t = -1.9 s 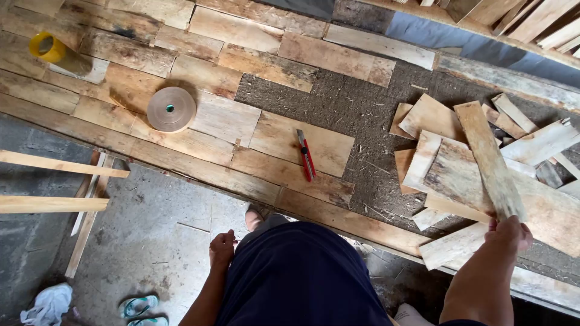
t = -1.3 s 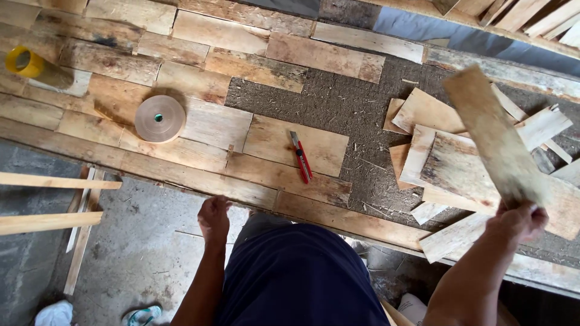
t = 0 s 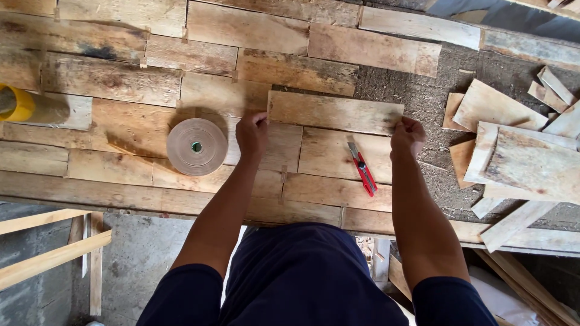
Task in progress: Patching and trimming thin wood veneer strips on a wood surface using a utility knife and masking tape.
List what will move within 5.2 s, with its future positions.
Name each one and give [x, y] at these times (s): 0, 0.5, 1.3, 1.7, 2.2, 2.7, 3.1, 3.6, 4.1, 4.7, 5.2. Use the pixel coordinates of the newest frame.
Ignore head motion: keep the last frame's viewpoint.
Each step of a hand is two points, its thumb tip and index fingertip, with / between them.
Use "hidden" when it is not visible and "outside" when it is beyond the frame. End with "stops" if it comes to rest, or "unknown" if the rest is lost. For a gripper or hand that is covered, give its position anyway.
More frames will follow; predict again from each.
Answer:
red utility knife: [362, 168] [362, 168] [362, 168] [362, 168] [362, 168] [362, 168] [362, 168] [362, 168] [362, 168] [376, 146] [359, 128]
left hand: [267, 120]/[266, 113] [271, 115]/[270, 111] [272, 117]/[273, 106] [272, 118]/[272, 105] [267, 113]/[265, 106] [270, 113]/[277, 104] [269, 108]/[272, 100] [288, 125]/[294, 120] [317, 142]/[308, 117] [333, 142]/[326, 121] [331, 144]/[325, 123]
right hand: [399, 123]/[401, 120] [397, 118]/[399, 115] [393, 122]/[395, 120] [395, 125]/[394, 121] [401, 123]/[399, 119] [401, 122]/[400, 117] [403, 120]/[402, 117] [382, 150]/[383, 147] [358, 169]/[368, 163] [378, 148]/[374, 141] [369, 130]/[359, 127]

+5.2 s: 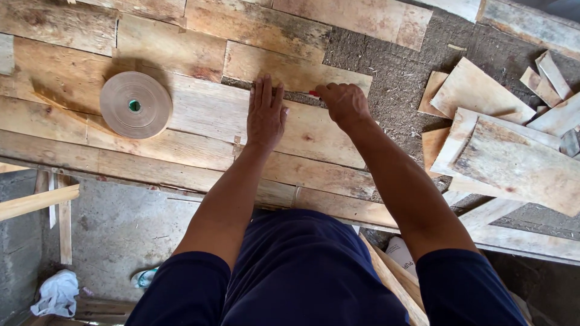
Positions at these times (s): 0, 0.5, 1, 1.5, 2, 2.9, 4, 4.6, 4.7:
red utility knife: [322, 93] [321, 94] [326, 96] [333, 97] [333, 98] [353, 102] [386, 109] [348, 100] [347, 100]
right hand: [330, 97]/[319, 92] [333, 97]/[325, 94] [338, 100]/[331, 97] [343, 102]/[338, 100] [346, 101]/[340, 97] [365, 107]/[352, 99] [400, 114]/[386, 107] [345, 104]/[348, 100] [344, 103]/[349, 101]

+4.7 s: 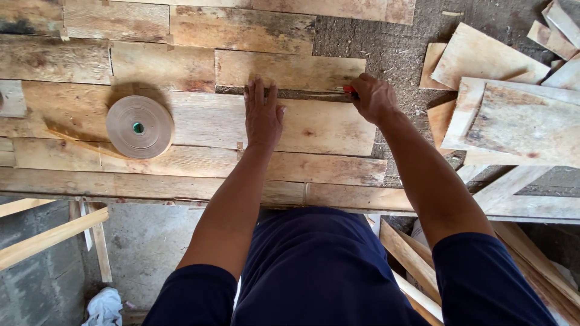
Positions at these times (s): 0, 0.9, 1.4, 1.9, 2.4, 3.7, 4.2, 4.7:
red utility knife: [353, 91] [360, 87] [363, 89] [429, 117] [447, 161] [373, 86] [378, 86] [388, 87]
right hand: [350, 94]/[354, 92] [367, 87]/[358, 79] [370, 90]/[367, 90] [420, 118]/[427, 121] [437, 171]/[453, 161] [375, 94]/[361, 87] [384, 95]/[369, 86] [394, 91]/[377, 86]

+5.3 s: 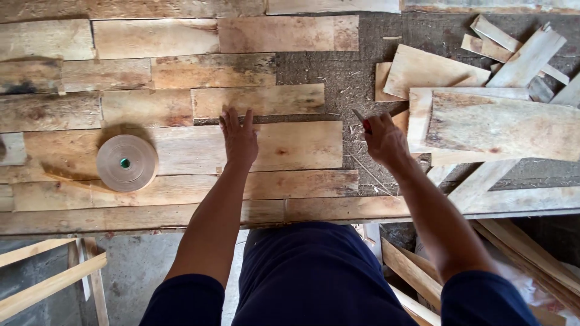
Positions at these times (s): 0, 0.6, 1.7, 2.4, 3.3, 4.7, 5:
red utility knife: [368, 127] [381, 160] [384, 164] stops
narrow notched veneer strip: [502, 38] [502, 38] [502, 38] [502, 38] [512, 44] [390, 119] [314, 137]
left hand: [256, 131]/[249, 109] [248, 137]/[241, 120] [269, 152]/[258, 143] [268, 144]/[258, 140] [267, 145]/[257, 141] [260, 145]/[258, 140] [248, 139]/[252, 139]
right hand: [363, 132]/[366, 125] [376, 166]/[386, 158] [355, 158]/[361, 150] [468, 79]/[473, 75] [489, 33]/[488, 17] [423, 145]/[422, 138] [358, 145]/[359, 140]

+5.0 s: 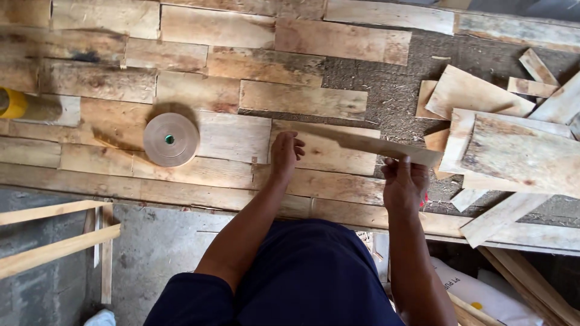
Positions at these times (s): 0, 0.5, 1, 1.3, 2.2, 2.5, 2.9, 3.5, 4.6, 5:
narrow notched veneer strip: [358, 143] [313, 137] [289, 120] [289, 117] [291, 112] [292, 112] [291, 113] [289, 113] stops
left hand: [292, 135]/[295, 135] [254, 127]/[255, 118] [229, 115]/[232, 113] [226, 113]/[232, 107] [253, 135]/[247, 120] [255, 136]/[247, 119] [260, 138]/[247, 117] [259, 138]/[249, 115] [267, 137]/[257, 114] [266, 137]/[256, 115]
right hand: [407, 157]/[408, 152] [351, 150]/[355, 136] [353, 129]/[350, 125] [343, 125]/[347, 122] [341, 118]/[348, 116] [342, 119]/[350, 117] [341, 120]/[348, 118] [344, 118]/[346, 118] [342, 126]/[344, 125] [347, 122]/[347, 120]

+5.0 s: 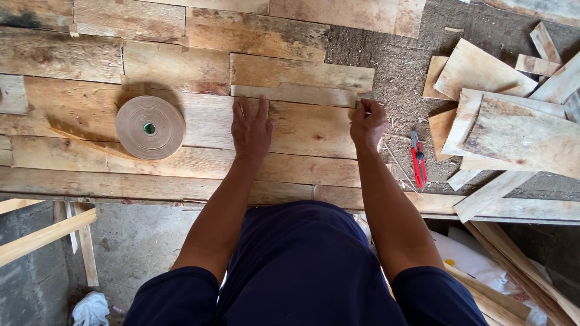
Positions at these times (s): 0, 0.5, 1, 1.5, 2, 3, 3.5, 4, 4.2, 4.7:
red utility knife: [418, 159] [418, 159] [418, 159] [418, 159] [418, 149] [279, 93] [258, 86] stops
right hand: [362, 105]/[361, 101] [357, 105]/[358, 105] [357, 106]/[357, 104] [356, 107]/[355, 105] [410, 152]/[428, 141] [289, 95]/[283, 89] [271, 94]/[264, 83] [271, 94]/[262, 82] [272, 95]/[262, 82] [266, 93]/[262, 82]

